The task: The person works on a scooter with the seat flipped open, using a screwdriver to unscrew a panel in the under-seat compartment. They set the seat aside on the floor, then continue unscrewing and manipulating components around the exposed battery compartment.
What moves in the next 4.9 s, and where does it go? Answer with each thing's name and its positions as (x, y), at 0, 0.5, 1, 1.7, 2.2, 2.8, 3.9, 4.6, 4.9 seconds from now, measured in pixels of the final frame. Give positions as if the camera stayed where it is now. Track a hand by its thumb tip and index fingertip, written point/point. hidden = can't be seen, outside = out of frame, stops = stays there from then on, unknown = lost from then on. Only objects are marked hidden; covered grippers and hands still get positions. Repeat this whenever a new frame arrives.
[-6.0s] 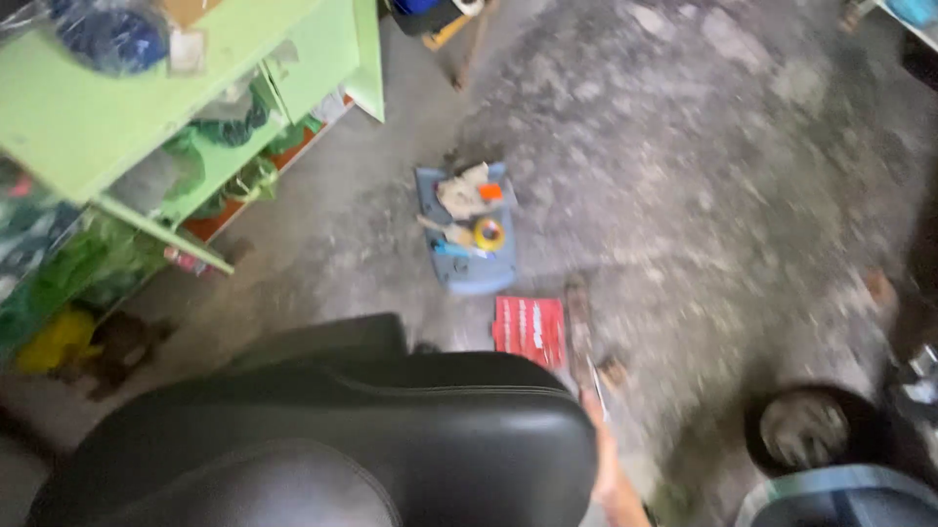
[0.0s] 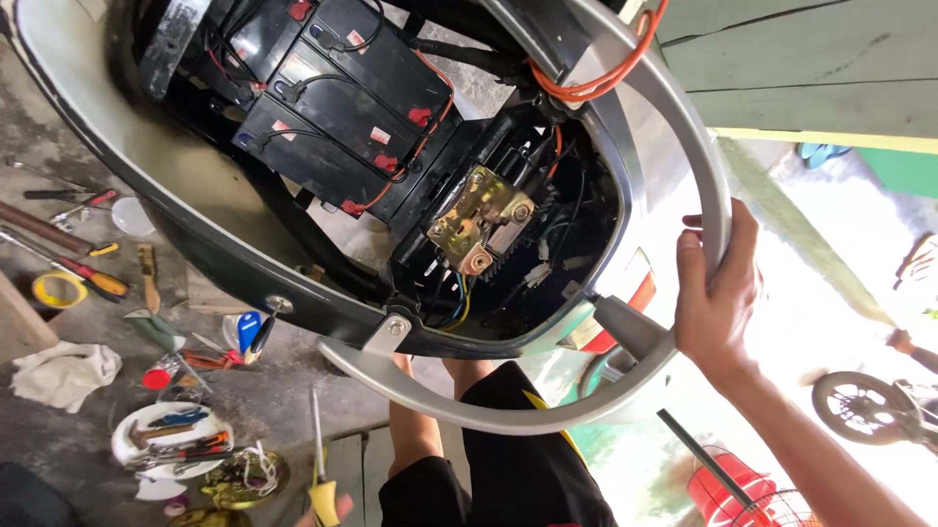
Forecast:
right hand: (690, 241)/(721, 201) (686, 250)/(722, 205) (645, 253)/(697, 204) (652, 247)/(707, 203) (647, 246)/(700, 202) (551, 277)/(550, 229) (530, 183)/(515, 183) (519, 209)/(498, 198) (516, 199)/(495, 187)

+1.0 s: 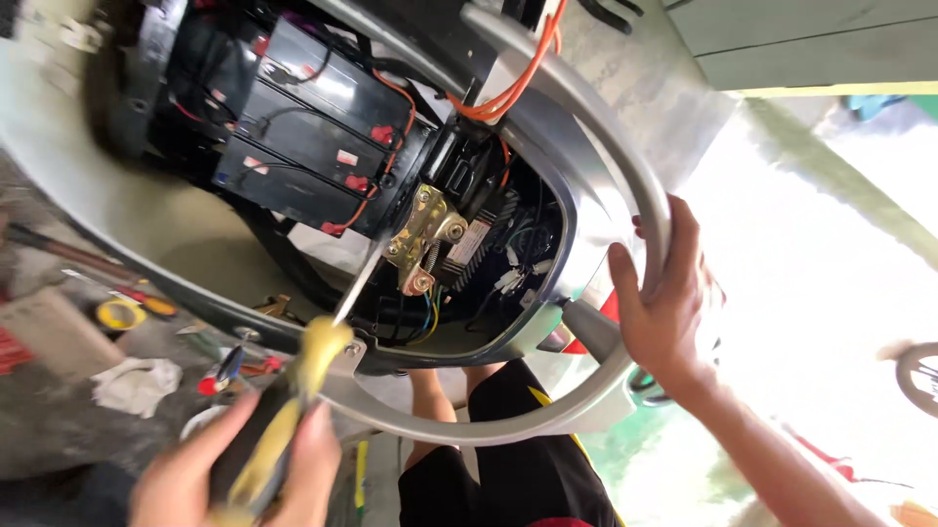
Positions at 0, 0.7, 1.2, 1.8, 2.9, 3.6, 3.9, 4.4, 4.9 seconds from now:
right hand: (616, 250)/(665, 196) (622, 243)/(679, 192) (616, 243)/(672, 191) (520, 283)/(510, 239) (514, 176)/(499, 178) (507, 202)/(483, 194) (508, 189)/(485, 180) (517, 185)/(461, 170) (507, 198)/(482, 175)

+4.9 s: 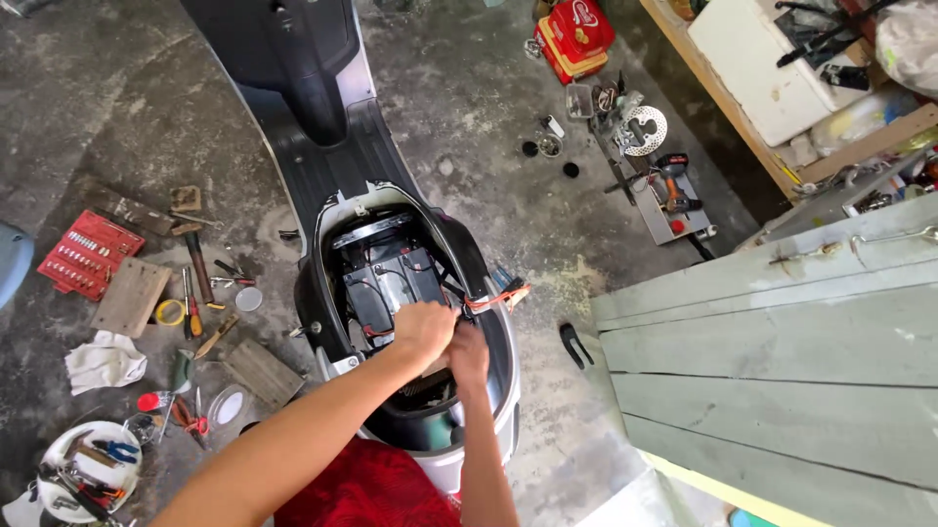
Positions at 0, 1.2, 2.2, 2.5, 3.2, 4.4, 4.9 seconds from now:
left hand: (457, 320)/(438, 331) (450, 341)/(451, 340) (445, 328)/(443, 333) (453, 338)/(444, 340) (441, 346)/(446, 331) (444, 344)/(447, 337) (446, 357)/(448, 343)

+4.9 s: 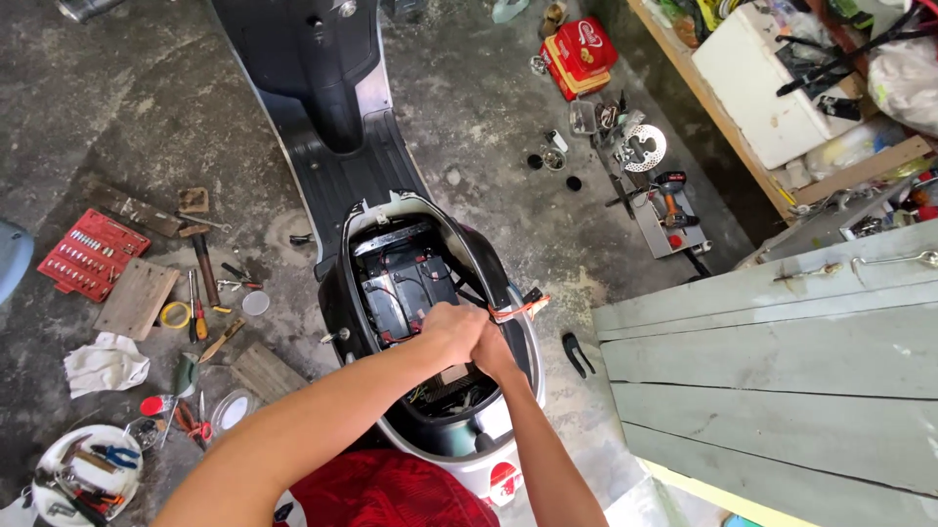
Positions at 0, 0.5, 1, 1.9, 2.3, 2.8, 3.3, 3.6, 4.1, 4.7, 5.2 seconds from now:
yellow and black screwdriver: hidden hidden hidden hidden (395, 359) (371, 358) (366, 364) (380, 363) (422, 356) (439, 351) (453, 339)
left hand: (470, 345)/(471, 332) (468, 335)/(469, 331) (451, 351)/(454, 341) (442, 354)/(442, 349) (398, 374)/(386, 355) (378, 374)/(369, 359) (375, 377)/(362, 354) (387, 377)/(376, 359) (432, 368)/(417, 351) (443, 366)/(430, 349) (459, 357)/(444, 339)
right hand: (466, 337)/(463, 322) (466, 333)/(469, 317) (460, 342)/(460, 321) (453, 342)/(455, 339) (448, 349)/(444, 348) (458, 354)/(461, 352) (463, 351)/(464, 350) (463, 351)/(457, 344) stops

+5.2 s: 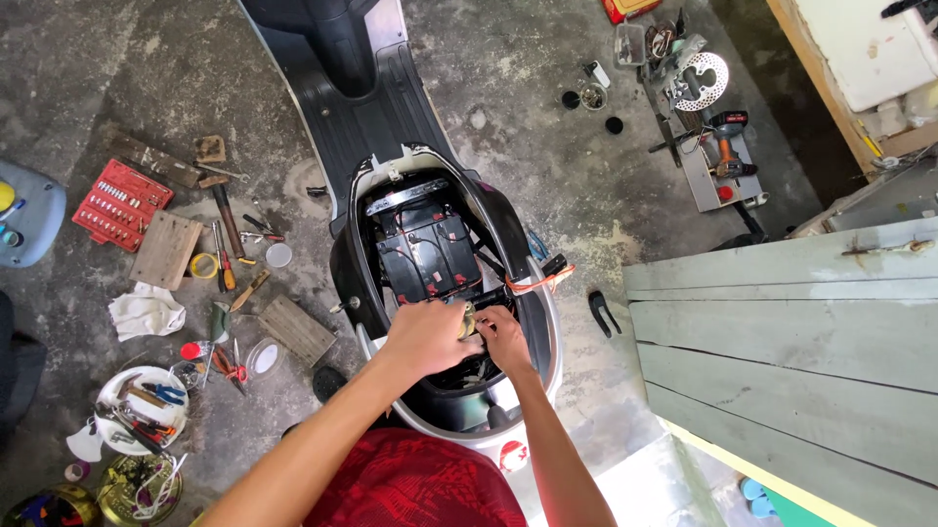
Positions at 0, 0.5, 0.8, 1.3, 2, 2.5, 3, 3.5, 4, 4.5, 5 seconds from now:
yellow and black screwdriver: (466, 322) hidden hidden hidden (414, 303) (410, 318) hidden hidden hidden hidden hidden
left hand: (471, 341)/(456, 321) (499, 324)/(504, 316) (499, 323)/(494, 317) (508, 334)/(508, 327) (418, 315)/(413, 302) (419, 324)/(407, 318) (447, 351)/(431, 340) (433, 360)/(425, 345) (442, 342)/(444, 340) (443, 333)/(441, 330) (445, 318)/(442, 314)
right hand: (481, 326)/(476, 317) (475, 326)/(488, 301) (474, 322)/(488, 296) (470, 324)/(478, 308) (467, 334)/(467, 323) (459, 336)/(476, 331) (470, 336)/(466, 325) (474, 335)/(470, 325) (436, 336)/(440, 328) (439, 334)/(443, 325) (436, 322)/(431, 308)

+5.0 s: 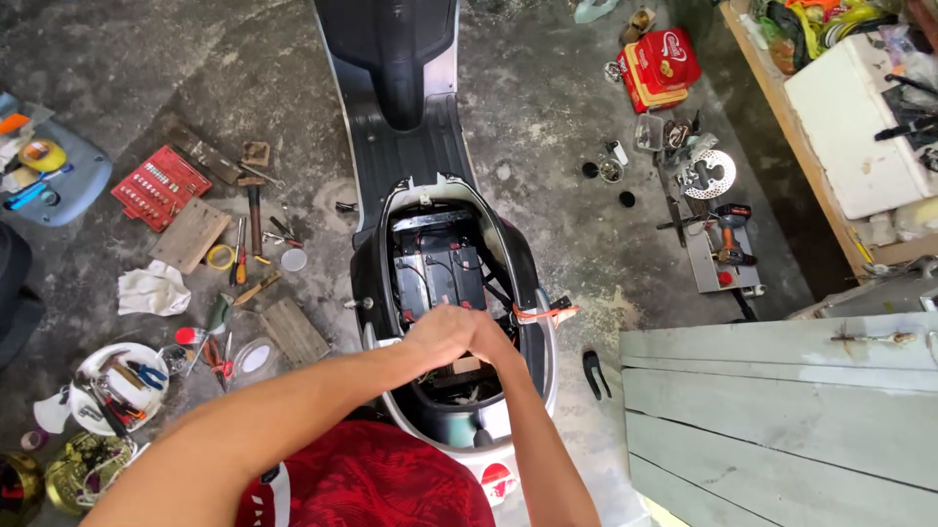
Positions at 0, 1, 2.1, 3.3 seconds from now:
right hand: (448, 336)/(445, 323) (453, 337)/(450, 322) (455, 337)/(457, 318) (458, 317)/(467, 300)

